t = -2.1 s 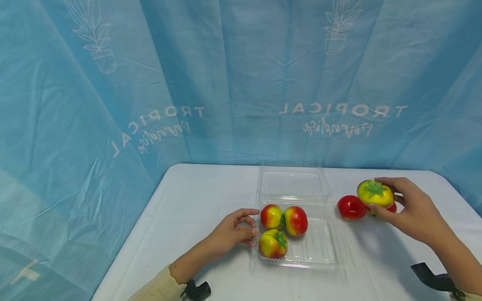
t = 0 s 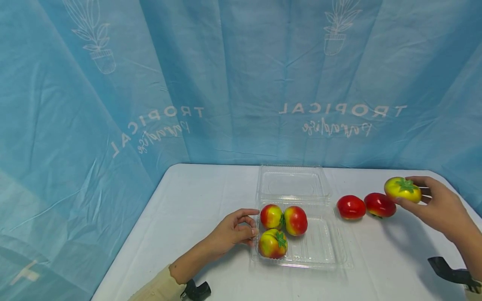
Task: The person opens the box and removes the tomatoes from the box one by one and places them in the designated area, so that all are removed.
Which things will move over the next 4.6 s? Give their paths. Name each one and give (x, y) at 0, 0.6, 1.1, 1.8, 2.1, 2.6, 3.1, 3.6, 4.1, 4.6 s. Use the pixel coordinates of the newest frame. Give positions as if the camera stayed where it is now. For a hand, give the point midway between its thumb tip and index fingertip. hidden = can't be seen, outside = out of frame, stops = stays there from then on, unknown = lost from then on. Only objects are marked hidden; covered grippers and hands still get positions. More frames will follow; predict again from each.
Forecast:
yellow-red tomato with green stem: (403, 191) (408, 192) (412, 196) (412, 200) stops
right hand: (397, 192) (405, 192) (409, 196) (411, 201) (410, 202) (410, 204) (409, 203) (407, 201) (409, 195) (398, 190)

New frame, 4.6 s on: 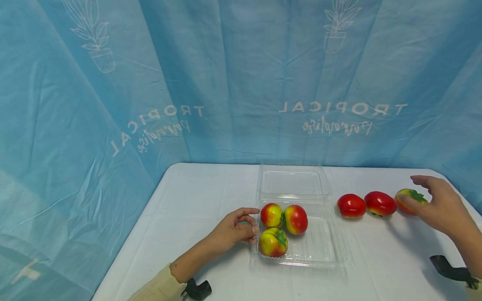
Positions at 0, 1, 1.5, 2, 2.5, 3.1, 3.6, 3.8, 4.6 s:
right hand: (399, 189) (374, 192) (360, 198) (344, 203) (328, 212) (310, 219) (300, 223) (296, 222) (288, 226)

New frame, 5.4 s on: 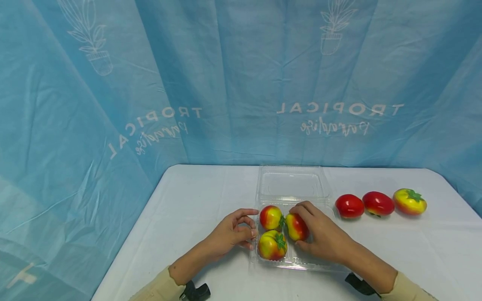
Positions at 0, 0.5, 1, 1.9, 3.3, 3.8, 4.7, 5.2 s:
yellow-red tomato with green stem: (297, 226) (298, 224) (299, 224) (304, 220) (323, 217) (331, 216) (339, 218) (344, 219)
right hand: (286, 230) (286, 228) (288, 228) (294, 222) (314, 218) (321, 218) (329, 221) (334, 220)

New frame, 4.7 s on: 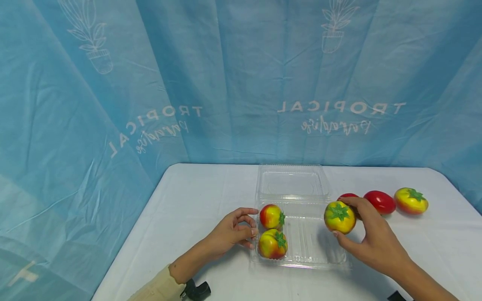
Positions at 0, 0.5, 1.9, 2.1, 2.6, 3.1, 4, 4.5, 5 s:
yellow-red tomato with green stem: (340, 217) (345, 218) (357, 220) (359, 220) (362, 225) (361, 228) stops
right hand: (329, 220) (335, 219) (347, 220) (350, 221) (353, 227) (351, 231) stops

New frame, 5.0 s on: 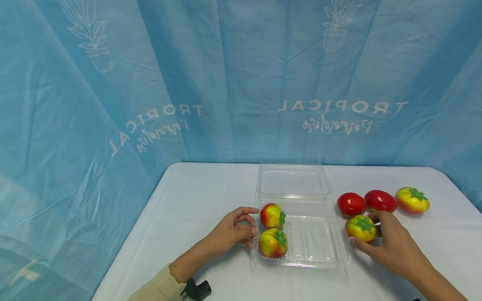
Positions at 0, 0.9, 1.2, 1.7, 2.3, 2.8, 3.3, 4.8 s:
right hand: (353, 231) (350, 226) (344, 226) (329, 227) (304, 232) (287, 238) (271, 242) (267, 258)

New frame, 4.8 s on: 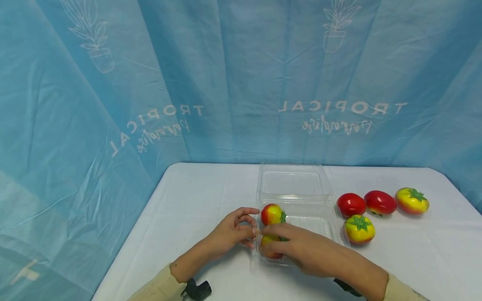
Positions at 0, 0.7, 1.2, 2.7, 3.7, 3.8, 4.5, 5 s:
yellow-red tomato with green stem: (273, 245) (276, 244) (278, 243) (297, 233) (319, 226) (322, 226) (340, 224) (349, 221)
right hand: (268, 258) (270, 259) (273, 256) (292, 238) (313, 234) (317, 232) (333, 229) (341, 227)

